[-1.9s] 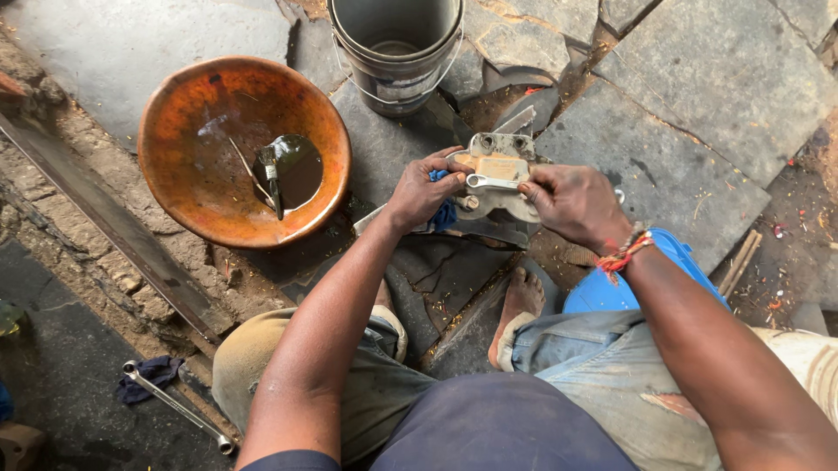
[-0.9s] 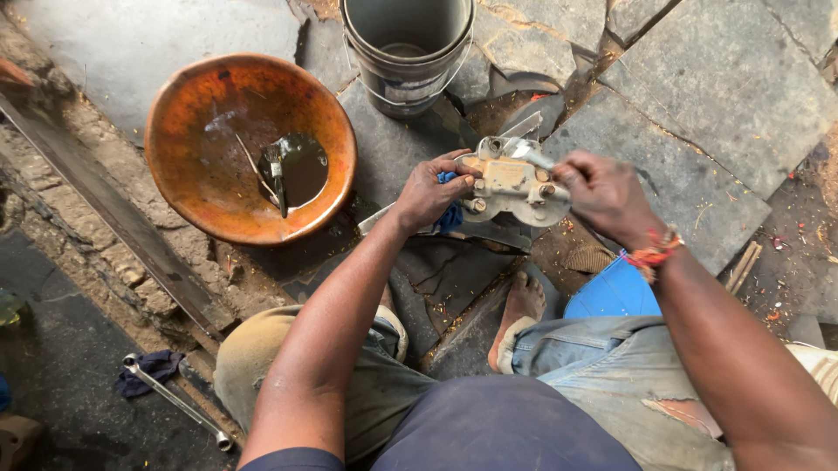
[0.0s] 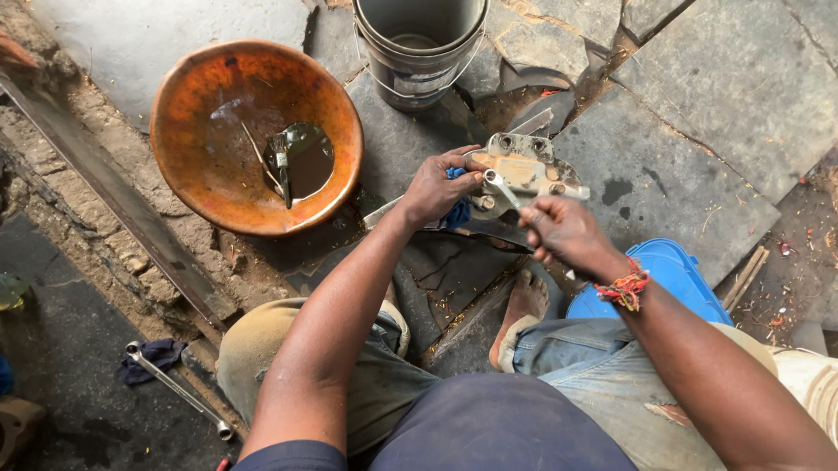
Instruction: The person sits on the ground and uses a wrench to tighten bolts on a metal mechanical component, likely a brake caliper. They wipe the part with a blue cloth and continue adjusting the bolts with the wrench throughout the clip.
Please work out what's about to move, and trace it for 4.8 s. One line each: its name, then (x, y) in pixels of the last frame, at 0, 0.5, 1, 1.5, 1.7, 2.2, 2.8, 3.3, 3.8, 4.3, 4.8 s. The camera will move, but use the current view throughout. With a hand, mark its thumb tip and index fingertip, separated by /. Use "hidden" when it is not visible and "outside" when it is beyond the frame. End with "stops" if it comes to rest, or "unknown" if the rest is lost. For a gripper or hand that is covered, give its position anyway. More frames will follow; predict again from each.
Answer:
silver ring wrench: (530, 221) (541, 221) (525, 241) (545, 221) (531, 238) (551, 213) (526, 238) (532, 233) (520, 242) (556, 208) (525, 236)
right hand: (526, 212)/(525, 226) (526, 211)/(523, 223) (518, 224)/(514, 242) (541, 211)/(539, 227) (526, 224)/(521, 239) (542, 207)/(537, 212) (527, 224)/(518, 235) (530, 224)/(524, 237) (514, 226)/(508, 240) (539, 203)/(544, 209) (516, 220)/(514, 236)

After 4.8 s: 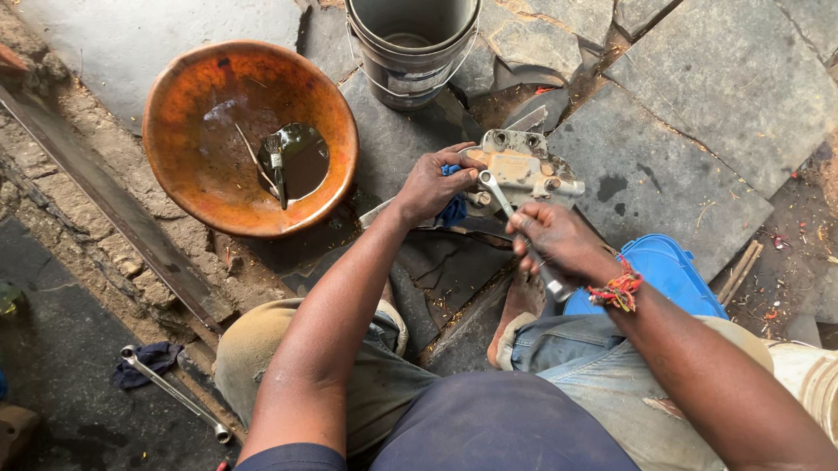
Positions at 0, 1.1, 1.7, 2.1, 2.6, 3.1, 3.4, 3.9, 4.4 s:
silver ring wrench: (522, 233) (567, 174) (518, 240) (528, 230) (528, 237) (555, 195) (531, 233) (556, 195) (522, 235)
right hand: (513, 218)/(511, 234) (530, 167)/(551, 177) (516, 229)/(508, 242) (531, 217)/(526, 231) (527, 229)/(522, 242) (541, 198)/(546, 204) (531, 222)/(526, 233) (543, 193)/(540, 194) (518, 220)/(513, 230)

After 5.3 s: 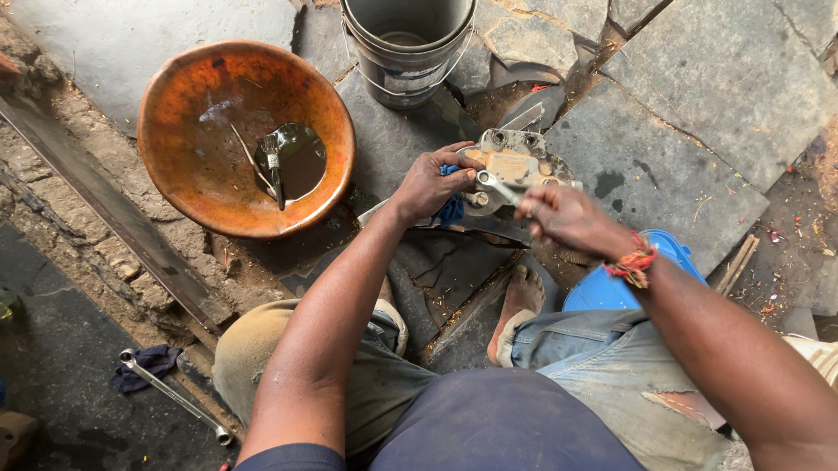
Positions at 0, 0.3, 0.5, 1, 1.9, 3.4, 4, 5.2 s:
silver ring wrench: (540, 212) (539, 211) (513, 239) (541, 209) (561, 186) (546, 197) (523, 230) (525, 223)
right hand: (527, 202)/(521, 212) (527, 202)/(524, 209) (506, 218)/(501, 231) (518, 201)/(517, 213) (540, 180)/(537, 186) (526, 184)/(525, 196) (512, 210)/(510, 219) (515, 204)/(513, 217)

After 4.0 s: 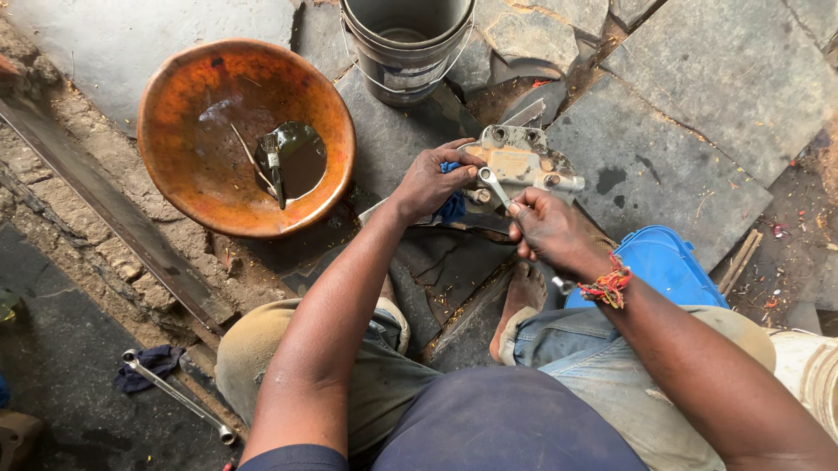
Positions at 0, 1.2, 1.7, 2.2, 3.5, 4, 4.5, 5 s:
silver ring wrench: (524, 228) (526, 221) (559, 186) (544, 202) (558, 185) (530, 218) (516, 238) (557, 174)
right hand: (512, 208)/(510, 218) (515, 202)/(513, 215) (533, 184)/(530, 183) (529, 197)/(524, 209) (527, 183)/(525, 187) (515, 202)/(511, 216) (509, 216)/(504, 230) (535, 172)/(540, 173)

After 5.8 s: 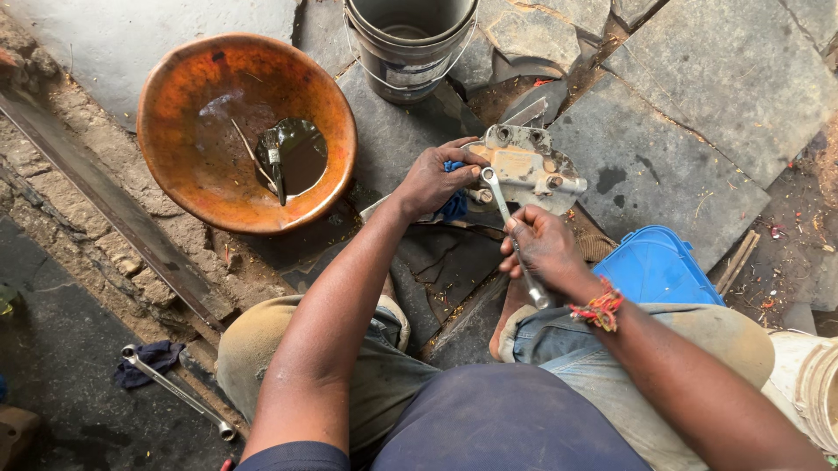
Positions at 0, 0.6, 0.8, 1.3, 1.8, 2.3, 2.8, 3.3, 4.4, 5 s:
silver ring wrench: (516, 237) (526, 230) (512, 239) (544, 197) (554, 198) (524, 234) (544, 214) (544, 210) (540, 202) (554, 180)
right hand: (512, 220)/(510, 230) (520, 213)/(519, 229) (508, 216)/(503, 230) (537, 190)/(533, 199) (528, 193)/(526, 200) (516, 214)/(513, 231) (529, 198)/(524, 205) (520, 198)/(521, 207) (532, 192)/(524, 208) (543, 181)/(541, 186)

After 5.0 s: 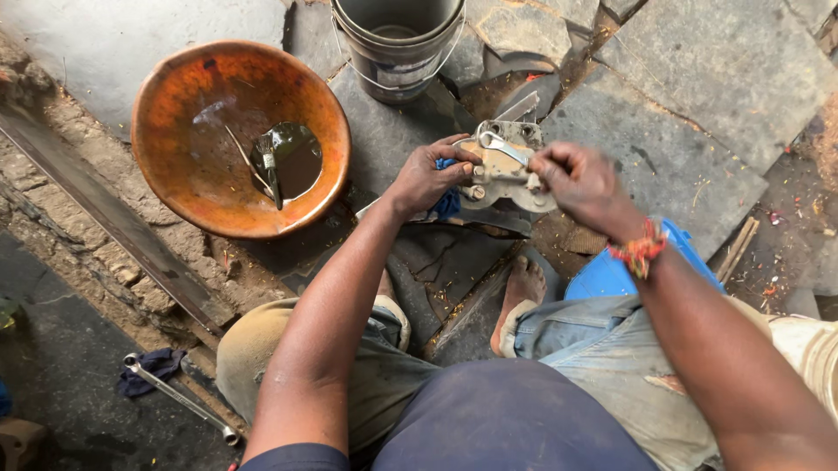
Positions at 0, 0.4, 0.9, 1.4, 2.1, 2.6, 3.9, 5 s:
silver ring wrench: (546, 171) (504, 235) (516, 221) (494, 235) (498, 236) (509, 226) (528, 204) (502, 234)
right hand: (535, 173)/(534, 178) (501, 212)/(497, 221) (514, 209)/(509, 220) (494, 218)/(488, 228) (495, 210)/(488, 219) (505, 207)/(499, 217) (507, 201)/(505, 203) (499, 217)/(493, 231)

